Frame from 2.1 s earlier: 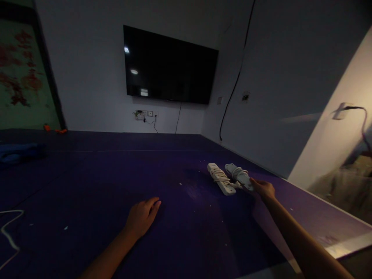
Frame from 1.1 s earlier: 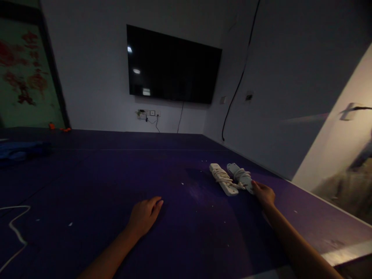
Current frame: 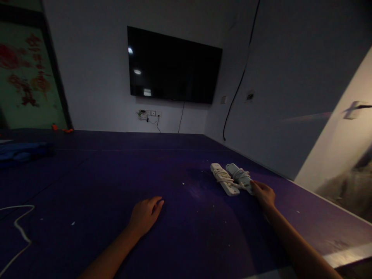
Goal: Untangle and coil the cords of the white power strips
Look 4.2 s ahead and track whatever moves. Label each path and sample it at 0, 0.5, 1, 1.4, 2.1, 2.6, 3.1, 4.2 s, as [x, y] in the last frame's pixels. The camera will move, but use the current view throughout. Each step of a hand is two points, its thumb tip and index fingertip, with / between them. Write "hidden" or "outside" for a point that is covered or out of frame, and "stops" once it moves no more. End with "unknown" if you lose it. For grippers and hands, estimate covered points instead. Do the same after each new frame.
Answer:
left hand: [162, 201]/[162, 200] [162, 202]/[162, 200] [156, 194]/[149, 210] [144, 186]/[154, 200] [151, 190]/[161, 190] [161, 195]/[154, 208] [149, 201]/[156, 198] [146, 208]/[151, 210]
right hand: [251, 182]/[252, 183] [250, 181]/[252, 182] [221, 164]/[223, 177] [173, 187]/[170, 204] [176, 189]/[165, 196] [169, 190]/[175, 205] [170, 197]/[166, 197] [176, 204]/[165, 205]

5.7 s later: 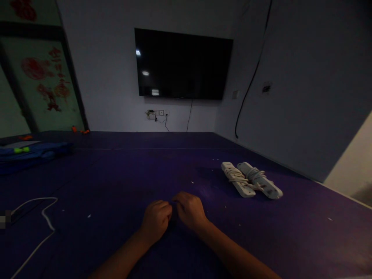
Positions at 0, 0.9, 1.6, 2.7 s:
left hand: [163, 216]/[167, 222] [168, 201]/[171, 204] [162, 201]/[169, 207] [167, 199]/[170, 197]
right hand: [179, 203]/[171, 203] [179, 195]/[172, 191] [183, 197]/[173, 187] [227, 179]/[236, 170]

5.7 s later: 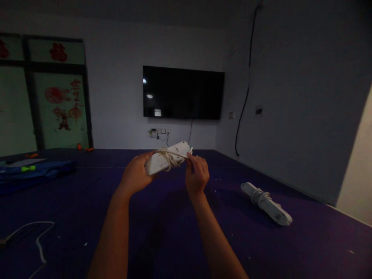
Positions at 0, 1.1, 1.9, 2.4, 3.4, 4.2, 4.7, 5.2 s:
white power strip with cream cord: [169, 157] [157, 159] [161, 149] [150, 145] [138, 147] [165, 155] [165, 149] [160, 150]
right hand: [187, 161]/[183, 156] [190, 179]/[183, 182] [186, 178]/[182, 176] [182, 176]/[179, 181] [203, 182]/[206, 187] [199, 167]/[199, 174] [187, 177]/[183, 160] [201, 159]/[187, 157]

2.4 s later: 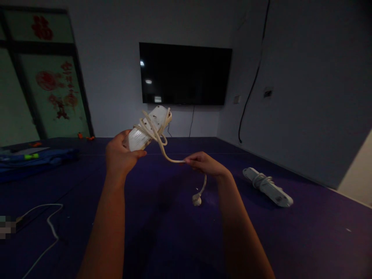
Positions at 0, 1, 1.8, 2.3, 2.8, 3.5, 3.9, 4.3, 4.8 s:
white power strip with cream cord: [149, 129] [136, 131] [166, 139] [165, 132] [160, 133] [168, 176] [162, 135] [155, 134] [156, 137]
right hand: [185, 160]/[181, 166] [207, 165]/[209, 171] [202, 151]/[202, 159] [190, 161]/[186, 145] [206, 142]/[189, 140] [221, 135]/[213, 134] [206, 141]/[200, 143] [194, 154]/[188, 156] [182, 178]/[177, 177]

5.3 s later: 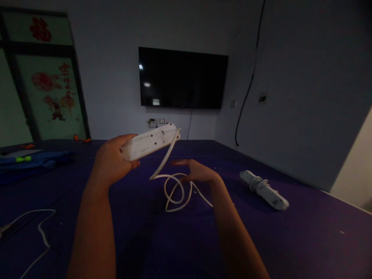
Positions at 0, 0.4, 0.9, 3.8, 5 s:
white power strip with cream cord: [151, 142] [154, 142] [157, 143] [139, 192] [139, 193]
left hand: [139, 160]/[136, 137] [143, 161]/[140, 138] [151, 156]/[150, 153] [125, 182]/[121, 190] [165, 172]/[173, 165]
right hand: [179, 183]/[169, 166] [166, 193]/[152, 169] [169, 157]/[167, 164] [169, 160]/[167, 166] [163, 167]/[164, 169]

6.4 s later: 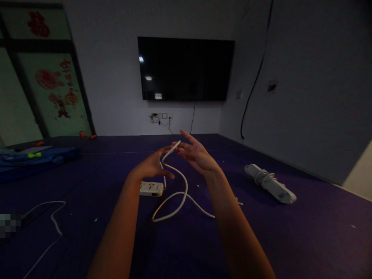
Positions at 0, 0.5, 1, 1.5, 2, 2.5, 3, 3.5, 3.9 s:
left hand: [174, 174]/[175, 149] [161, 143]/[159, 157] [135, 139]/[138, 145] [137, 143]/[131, 141] [167, 152]/[160, 139] [175, 149]/[174, 156] [117, 135]/[120, 142] [123, 132]/[122, 138] [137, 136]/[130, 136]
right hand: [180, 151]/[180, 131] [169, 161]/[174, 142] [168, 194]/[175, 193] [178, 143]/[178, 148] [195, 130]/[192, 135] [193, 131]/[189, 125] [176, 188]/[182, 189] [182, 142]/[180, 151] [175, 143]/[166, 153]

